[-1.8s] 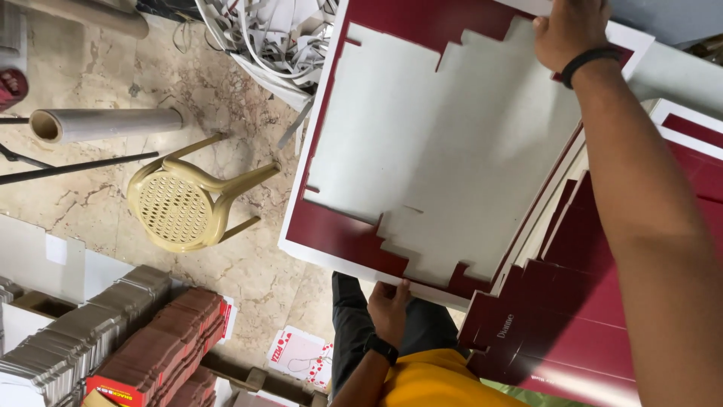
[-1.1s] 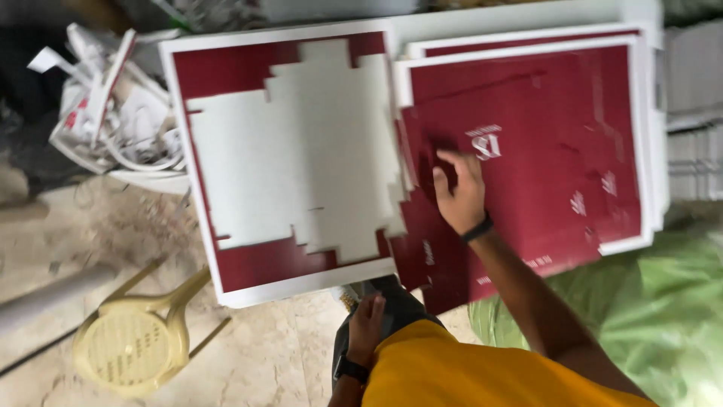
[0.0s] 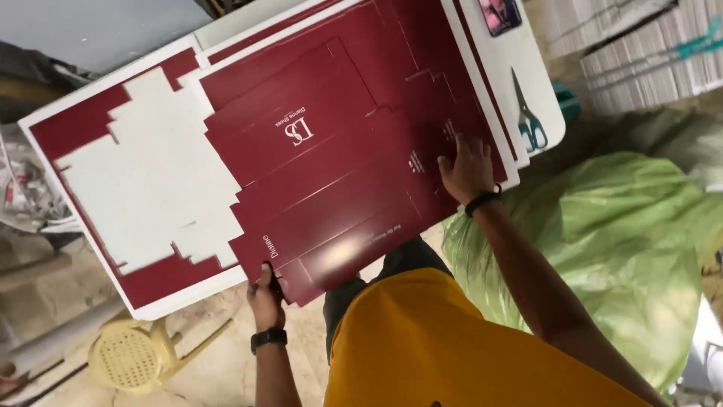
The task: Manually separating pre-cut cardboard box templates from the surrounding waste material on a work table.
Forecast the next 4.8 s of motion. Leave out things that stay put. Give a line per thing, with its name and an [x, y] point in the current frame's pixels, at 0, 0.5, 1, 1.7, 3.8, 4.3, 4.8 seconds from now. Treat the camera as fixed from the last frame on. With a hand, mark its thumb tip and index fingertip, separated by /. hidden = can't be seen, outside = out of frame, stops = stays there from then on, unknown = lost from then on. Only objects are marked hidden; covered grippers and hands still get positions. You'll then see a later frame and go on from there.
maroon die-cut box template: [333, 175] [332, 188] [323, 151] [372, 116] outside outside outside
left hand: [269, 265]/[268, 267] [257, 283]/[258, 283] [236, 292]/[224, 291] [261, 244]/[237, 238] outside outside outside
right hand: [440, 160]/[457, 142] [422, 159]/[439, 151] [449, 135]/[453, 124] [485, 135]/[515, 90] outside outside outside

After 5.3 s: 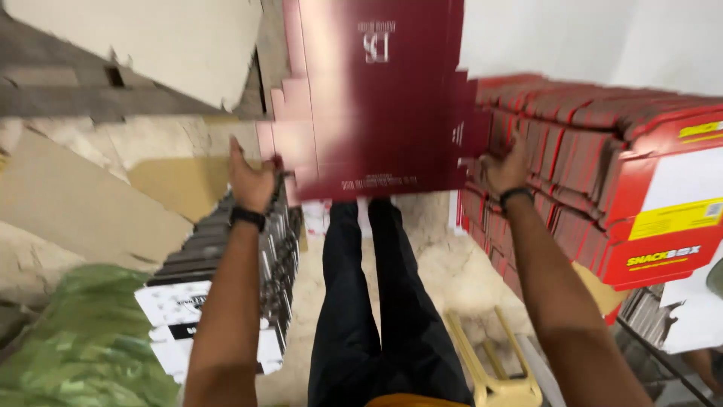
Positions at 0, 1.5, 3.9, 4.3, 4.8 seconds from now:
left hand: [273, 163]/[240, 139] [279, 159]/[263, 147] outside outside outside
right hand: [488, 158]/[513, 132] [475, 145]/[483, 131] outside outside outside

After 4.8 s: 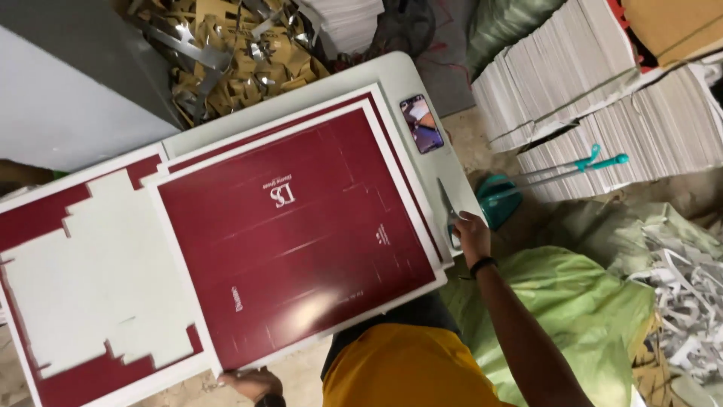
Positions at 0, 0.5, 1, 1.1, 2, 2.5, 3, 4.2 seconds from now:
stack of white-bordered maroon sheets: [296, 235] [297, 227] [297, 224] [295, 224] [294, 220] [302, 225] [303, 210] [303, 211]
smartphone with lit screen: [421, 123] [421, 123] [421, 123] [421, 122] [408, 93] [402, 90] stops
left hand: [216, 381]/[222, 359] [222, 361]/[227, 341] [223, 356]/[225, 336] [223, 357]/[225, 337] [223, 351]/[223, 335] [220, 368]/[208, 378] [227, 358]/[218, 360] [225, 334]/[225, 337]
right hand: [457, 222]/[458, 215] [443, 151]/[438, 152] [436, 145]/[448, 145] [423, 142]/[447, 132] [401, 116]/[426, 88] [402, 113]/[413, 87] [428, 200]/[436, 192] [429, 233]/[431, 232]

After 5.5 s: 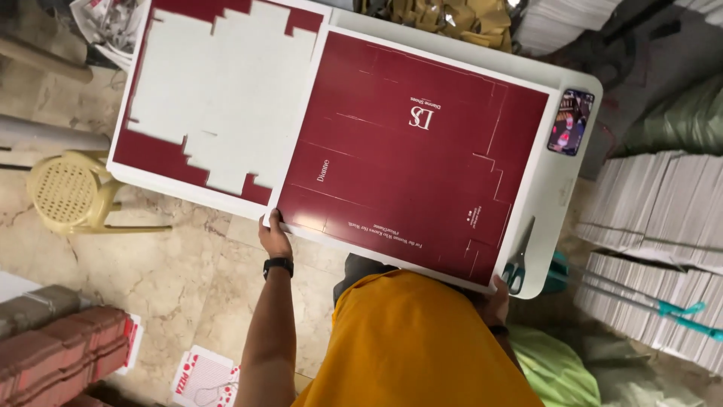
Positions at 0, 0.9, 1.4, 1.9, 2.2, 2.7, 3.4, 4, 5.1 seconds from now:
stack of white-bordered maroon sheets: [409, 156] [419, 164] [413, 160] [411, 159] [416, 154] [421, 155] [425, 166] [418, 159] [429, 161]
left hand: [274, 210]/[274, 212] [287, 197]/[286, 198] [317, 126]/[303, 136] [316, 122]/[307, 133] [319, 120]/[308, 127] [302, 180]/[292, 202] [313, 199]/[300, 220] [326, 141]/[309, 153] [306, 201]/[294, 204]
right hand: [499, 277]/[479, 270] [522, 224]/[535, 231] [518, 205]/[523, 225] [516, 223]/[513, 240] [517, 212]/[516, 235] [518, 223]/[513, 231] [515, 229]/[523, 232] [509, 235]/[514, 244] [506, 249]/[516, 255]

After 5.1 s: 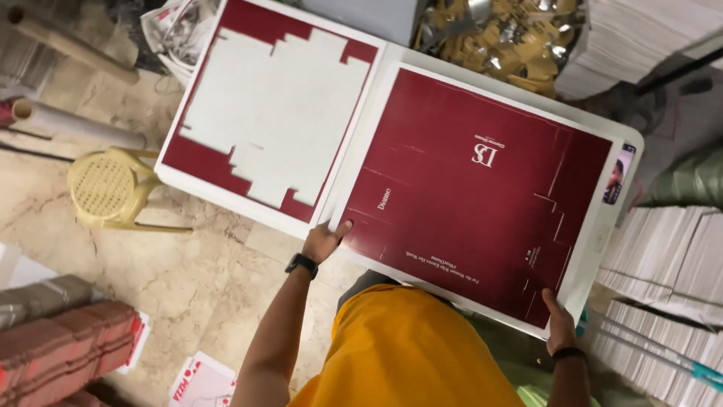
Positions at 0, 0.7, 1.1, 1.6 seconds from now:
stack of white-bordered maroon sheets: [474, 192] [468, 191] [452, 181] [444, 178]
left hand: [352, 219]/[335, 220] [349, 226]/[336, 233] [344, 223]/[327, 231] [342, 228]/[327, 240]
right hand: [545, 288]/[551, 294] [541, 281]/[547, 287] [557, 308]/[561, 303] [541, 317]/[563, 310]

